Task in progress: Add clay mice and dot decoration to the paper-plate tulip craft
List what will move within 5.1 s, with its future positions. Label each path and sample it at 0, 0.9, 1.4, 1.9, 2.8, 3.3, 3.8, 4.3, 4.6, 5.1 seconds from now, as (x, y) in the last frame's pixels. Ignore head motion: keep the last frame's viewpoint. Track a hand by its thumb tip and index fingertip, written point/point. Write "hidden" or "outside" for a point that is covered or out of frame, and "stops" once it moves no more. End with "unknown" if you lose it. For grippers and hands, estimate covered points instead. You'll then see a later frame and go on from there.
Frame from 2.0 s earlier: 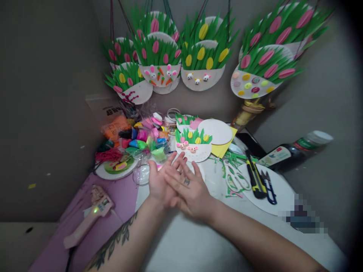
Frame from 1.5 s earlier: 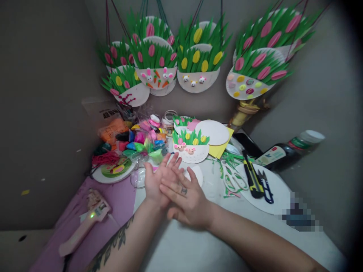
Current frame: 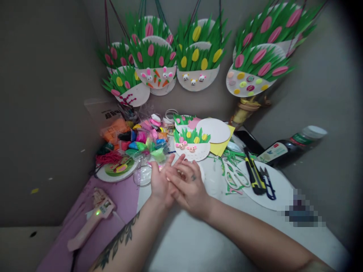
right hand: (174, 192)/(168, 178) (176, 184)/(170, 181) (171, 196)/(166, 177) (174, 198)/(168, 177) (172, 201)/(167, 179) (173, 196)/(168, 177) (174, 194)/(168, 178) (173, 194)/(168, 182) (175, 184)/(171, 181) (172, 192)/(168, 175)

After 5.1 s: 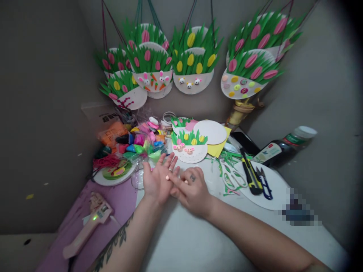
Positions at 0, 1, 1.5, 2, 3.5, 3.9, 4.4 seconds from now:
right hand: (169, 194)/(165, 177) (169, 198)/(163, 181) (167, 209)/(163, 182) (165, 210)/(163, 183) (167, 202)/(165, 178) (163, 209)/(165, 175) (164, 208)/(164, 175)

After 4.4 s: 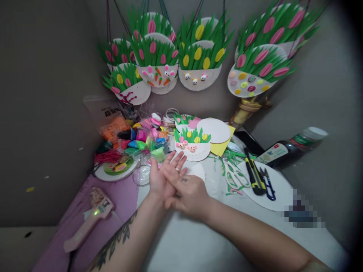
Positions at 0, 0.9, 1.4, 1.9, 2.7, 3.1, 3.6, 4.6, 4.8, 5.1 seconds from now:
small pale pink clay piece: (168, 175) (167, 177) (166, 178) (166, 176) (164, 181) (165, 180) (173, 181) (175, 178) (173, 178) (170, 177)
left hand: (149, 157)/(171, 150) (148, 159)/(171, 149) (145, 158)/(167, 150) (145, 158)/(167, 151) (145, 158)/(167, 150) (147, 157)/(169, 150) (153, 158)/(174, 153) (157, 159)/(177, 156) (154, 159)/(175, 153) (147, 160)/(170, 149)
right hand: (167, 207)/(167, 173) (171, 196)/(170, 173) (169, 202)/(167, 176) (167, 207)/(167, 177) (167, 213)/(166, 178) (168, 211)/(167, 177) (176, 183)/(170, 174) (174, 181)/(175, 179) (179, 180)/(175, 176) (175, 189)/(169, 174)

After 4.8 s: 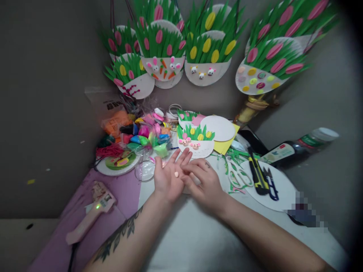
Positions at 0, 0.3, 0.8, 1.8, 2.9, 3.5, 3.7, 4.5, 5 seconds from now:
small pale pink clay piece: (176, 175) (173, 173) (171, 176) (169, 174) stops
left hand: (157, 154)/(179, 149) (150, 155)/(173, 145) (151, 155)/(174, 145) (146, 157)/(169, 143) (144, 158)/(167, 144) (146, 155)/(169, 143) stops
right hand: (183, 177)/(180, 172) (179, 186)/(174, 170) (177, 188)/(170, 173) (177, 190)/(170, 173) (172, 197)/(169, 171) stops

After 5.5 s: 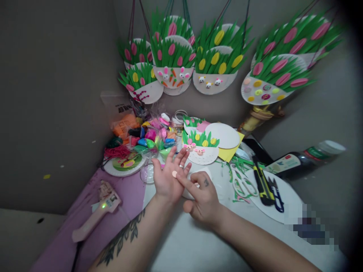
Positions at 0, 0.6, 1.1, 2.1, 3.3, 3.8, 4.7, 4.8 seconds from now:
small pale pink clay piece: (175, 174) (176, 175) (178, 176) (178, 177) (182, 177) stops
left hand: (152, 155)/(175, 146) (154, 156)/(178, 146) (154, 156)/(179, 145) (156, 156)/(182, 146) (154, 169)/(173, 146) (160, 173)/(176, 148) stops
right hand: (186, 210)/(178, 173) (183, 210)/(176, 175) (187, 210)/(178, 175) (185, 212)/(179, 176) (185, 182)/(183, 178) (185, 181)/(183, 180) stops

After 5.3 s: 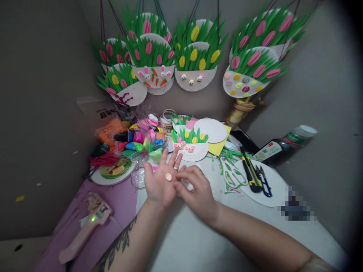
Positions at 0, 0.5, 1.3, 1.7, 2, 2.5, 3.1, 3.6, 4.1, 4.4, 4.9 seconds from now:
left hand: (143, 158)/(167, 147) (142, 167)/(160, 144) (141, 162)/(164, 145) (143, 162)/(166, 145) (147, 159)/(169, 147) (140, 165)/(160, 145) (147, 167)/(161, 149) (141, 160)/(163, 147) (145, 156)/(168, 146) (146, 156)/(169, 147) (147, 155)/(171, 148)
right hand: (176, 181)/(174, 177) (175, 182)/(170, 176) (175, 180)/(172, 176) (174, 180)/(171, 177) (174, 179)/(173, 179) (173, 182)/(172, 179) (173, 181)/(173, 180) (176, 180)/(175, 178) (182, 180)/(176, 178) (186, 185)/(173, 180) (181, 184)/(172, 173)

